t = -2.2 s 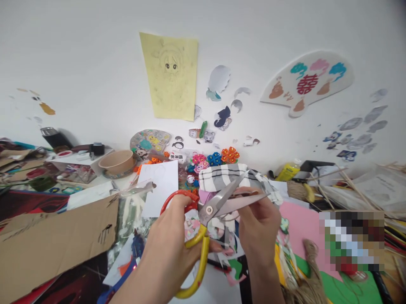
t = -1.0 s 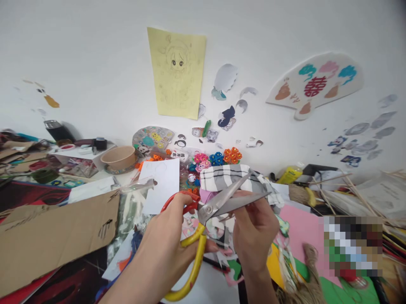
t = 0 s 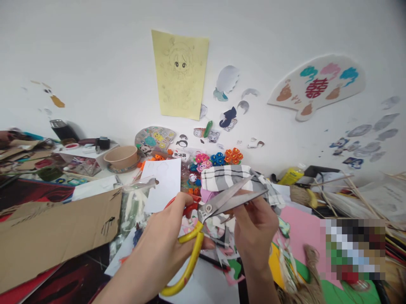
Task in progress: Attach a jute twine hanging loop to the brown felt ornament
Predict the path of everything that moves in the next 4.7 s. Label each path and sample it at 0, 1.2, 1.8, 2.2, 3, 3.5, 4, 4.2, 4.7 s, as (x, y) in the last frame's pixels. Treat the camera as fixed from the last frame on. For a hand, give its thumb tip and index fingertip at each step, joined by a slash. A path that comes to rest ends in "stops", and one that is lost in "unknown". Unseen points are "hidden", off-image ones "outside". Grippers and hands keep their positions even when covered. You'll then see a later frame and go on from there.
scissors with red and yellow handles: (204, 213) (202, 214) (203, 214) (203, 214) (194, 208) (213, 194) (212, 184) (218, 188) (215, 214)
brown felt ornament with eyes: (240, 203) (240, 206) (237, 207) (235, 210) (239, 205) (246, 210) (232, 208) (234, 206) (240, 202)
left hand: (192, 234)/(192, 211) (190, 236)/(193, 208) (189, 234)/(192, 208) (190, 233)/(192, 208) (188, 228)/(186, 211) (231, 208)/(213, 198) (229, 199)/(210, 187) (220, 203)/(209, 187) (210, 223)/(202, 201)
right hand: (232, 198)/(231, 198) (231, 200)/(229, 200) (233, 201)/(233, 200) (233, 202)/(233, 201) (239, 199)/(237, 198) (246, 197)/(241, 199) (236, 198)/(238, 198) (242, 194)/(242, 194) (253, 200)/(257, 200)

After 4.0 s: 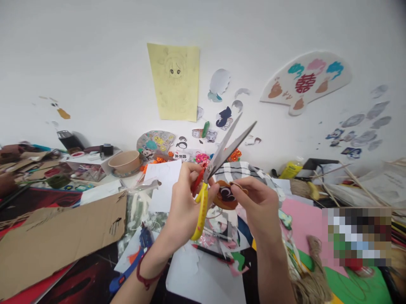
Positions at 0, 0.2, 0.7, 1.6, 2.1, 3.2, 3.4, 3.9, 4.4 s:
scissors with red and yellow handles: (207, 175) (213, 178) (212, 203) (212, 204) (212, 205) (206, 187) (199, 185) (187, 180) (193, 182)
brown felt ornament with eyes: (226, 195) (228, 193) (233, 188) (237, 197) (238, 198) (231, 198) (230, 195) (219, 191) (219, 195)
left hand: (222, 186)/(205, 177) (216, 191)/(205, 177) (208, 212)/(200, 192) (209, 218)/(200, 199) (209, 219)/(201, 202) (224, 193)/(207, 189) (221, 190)/(205, 188) (210, 186)/(194, 183) (213, 192)/(195, 188)
right hand: (230, 186)/(231, 186) (235, 183)/(236, 183) (244, 186)/(246, 185) (244, 191)/(245, 189) (248, 193)/(248, 193) (236, 183)/(235, 183) (236, 182)/(232, 179) (222, 195)/(220, 194) (221, 193)/(221, 198)

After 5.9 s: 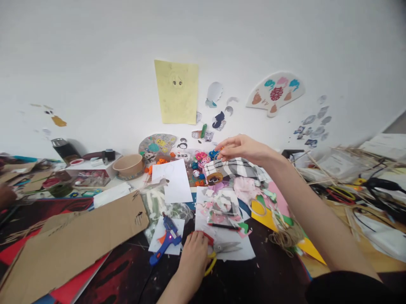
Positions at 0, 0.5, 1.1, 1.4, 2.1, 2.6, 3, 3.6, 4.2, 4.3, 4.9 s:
scissors with red and yellow handles: (216, 248) (218, 241) (217, 250) (219, 249) (208, 190) (208, 184) (206, 172) (196, 170) (203, 176) (203, 177) (198, 176)
brown felt ornament with eyes: (215, 178) (215, 190) (222, 187) (220, 182) hidden hidden (213, 179) (217, 180) (212, 183) stops
left hand: (207, 258)/(210, 242) (222, 183)/(220, 187) (205, 257)/(205, 244) (203, 260)/(207, 246) (213, 200)/(203, 186) (221, 179)/(206, 180) (220, 175)/(202, 173) (206, 174)/(196, 172) (208, 180)/(198, 175) (208, 181)/(199, 175) (208, 176)/(195, 174)
right hand: (221, 154)/(216, 151) (227, 154)/(223, 153) (227, 171)/(223, 172) (234, 155)/(227, 157) (239, 151)/(240, 150) (225, 162)/(226, 161) (214, 189)/(213, 176) (221, 172)/(223, 167) (215, 174)/(213, 178) (217, 174)/(215, 176) (220, 173)/(219, 173)

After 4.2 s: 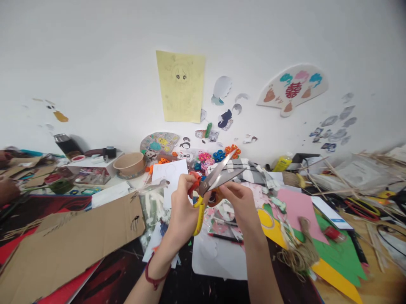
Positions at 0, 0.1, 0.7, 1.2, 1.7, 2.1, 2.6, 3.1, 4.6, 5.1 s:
scissors with red and yellow handles: (203, 188) (203, 189) (197, 189) (204, 195) (207, 199) (208, 199) (206, 201) (200, 194) (206, 200) (208, 202)
brown felt ornament with eyes: (214, 197) (215, 197) (214, 196) (220, 206) (221, 208) (220, 210) (221, 212) (222, 210) (224, 208) (223, 206)
left hand: (210, 192)/(197, 187) (209, 193)/(198, 187) (209, 189)/(193, 186) (199, 207)/(196, 187) (206, 211)/(199, 194) (208, 213)/(200, 195) (206, 210)/(197, 202) (204, 209)/(197, 192) (205, 212)/(195, 205) (212, 217)/(204, 195)
right hand: (218, 185)/(215, 189) (220, 186)/(218, 187) (224, 185)/(223, 184) (226, 193)/(227, 191) (225, 195)/(225, 191) (225, 196)/(224, 194) (226, 198)/(225, 195) (227, 195)/(226, 198) (227, 199)/(225, 195) (231, 195)/(230, 199)

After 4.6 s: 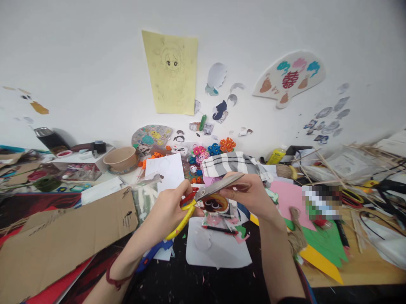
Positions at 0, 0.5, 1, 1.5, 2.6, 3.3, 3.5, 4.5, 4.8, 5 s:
scissors with red and yellow handles: (199, 195) (200, 197) (205, 202) (204, 203) (193, 194) (202, 205) (202, 206) (201, 210) (201, 209) (195, 199)
brown felt ornament with eyes: (215, 203) (214, 201) hidden hidden (222, 201) hidden hidden hidden hidden (224, 205)
left hand: (197, 207)/(187, 201) (204, 212)/(196, 190) (204, 216)/(198, 197) (198, 217)/(196, 201) (194, 210)/(189, 190) (199, 219)/(196, 203) (199, 219)/(196, 205) (198, 221)/(192, 208) (199, 218)/(188, 211) (200, 209)/(185, 206)
right hand: (218, 194)/(216, 190) (222, 189)/(222, 193) (225, 195)/(222, 197) (226, 197)/(221, 198) (224, 191)/(224, 194) (228, 196)/(227, 200) (229, 195)/(227, 202) (226, 195)/(228, 201) (227, 194)/(228, 200) (226, 195)/(227, 197)

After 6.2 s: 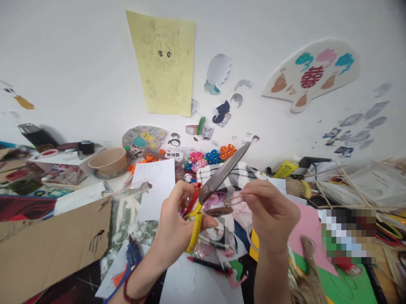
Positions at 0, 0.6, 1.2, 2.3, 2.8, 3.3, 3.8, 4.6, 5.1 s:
scissors with red and yellow handles: (202, 197) (206, 225) (205, 227) (195, 223) (192, 216) (197, 226) (200, 230) stops
brown felt ornament with eyes: (218, 211) hidden hidden (228, 220) (223, 216) (223, 226) (222, 238) (226, 236) (226, 235)
left hand: (218, 211)/(195, 201) (213, 232)/(196, 217) (209, 236)/(195, 229) (202, 227)/(184, 232) (193, 228)/(184, 224) (199, 240)/(192, 225) (206, 243)/(195, 234) (205, 242)/(191, 239) (204, 242)/(189, 239)
right hand: (245, 191)/(244, 193) (253, 201)/(250, 203) (256, 200)/(258, 203) (254, 196)/(254, 199) (238, 189)/(237, 200) (241, 193)/(239, 207) (240, 199)/(238, 210) (243, 200)/(242, 211) (245, 199)/(243, 210)

